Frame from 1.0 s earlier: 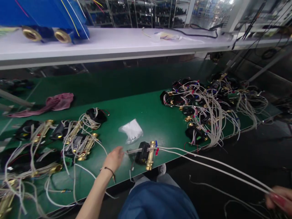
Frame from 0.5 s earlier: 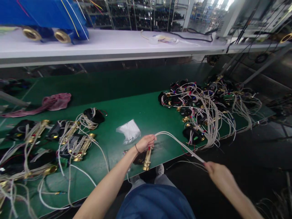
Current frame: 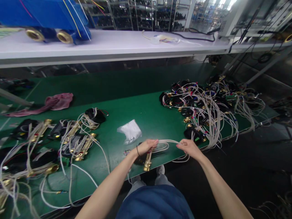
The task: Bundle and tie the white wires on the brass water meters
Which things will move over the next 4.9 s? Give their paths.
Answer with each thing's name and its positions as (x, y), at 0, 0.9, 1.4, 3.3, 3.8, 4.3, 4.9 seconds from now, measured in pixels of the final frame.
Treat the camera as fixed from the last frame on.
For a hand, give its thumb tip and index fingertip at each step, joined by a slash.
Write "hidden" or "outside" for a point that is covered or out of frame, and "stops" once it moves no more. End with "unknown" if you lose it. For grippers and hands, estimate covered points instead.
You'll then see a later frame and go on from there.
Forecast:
brass water meter with black housing and white wires: (144, 158) (142, 157) (142, 154) hidden hidden (136, 158) (138, 154)
white cable tie: hidden hidden hidden hidden hidden (132, 138) (159, 155)

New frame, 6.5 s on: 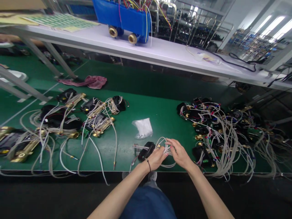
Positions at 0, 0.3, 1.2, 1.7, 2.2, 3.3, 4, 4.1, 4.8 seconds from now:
white cable tie: (167, 148) (165, 148) (167, 150) (167, 151) (167, 154) stops
left hand: (167, 154)/(167, 153) (165, 151)/(166, 152) (166, 155)/(167, 153) (166, 154)/(166, 155) (165, 157)/(166, 156) stops
right hand: (171, 148)/(167, 143) (172, 153)/(169, 150) (170, 149)/(171, 155) (175, 156)/(169, 151) (170, 159)/(170, 159) (170, 159)/(169, 160) (168, 157)/(170, 163) (168, 155)/(170, 164) (169, 154)/(170, 162)

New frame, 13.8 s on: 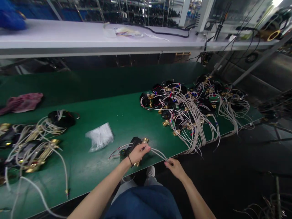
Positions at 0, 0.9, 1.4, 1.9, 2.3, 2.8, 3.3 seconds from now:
brass water meter with black housing and white wires: (136, 150) (129, 154) (134, 152) (133, 153) stops
left hand: (150, 147)/(148, 152) (144, 135)/(142, 142) (158, 146)/(153, 153) (140, 129)/(140, 135) (154, 147)/(146, 157) (138, 129)/(135, 140) (141, 131)/(142, 138)
right hand: (171, 162)/(173, 165) (191, 138)/(191, 137) (157, 148)/(159, 147) (174, 157)/(172, 160) (155, 151)/(158, 154) (169, 149)/(166, 151) (169, 162)/(170, 167)

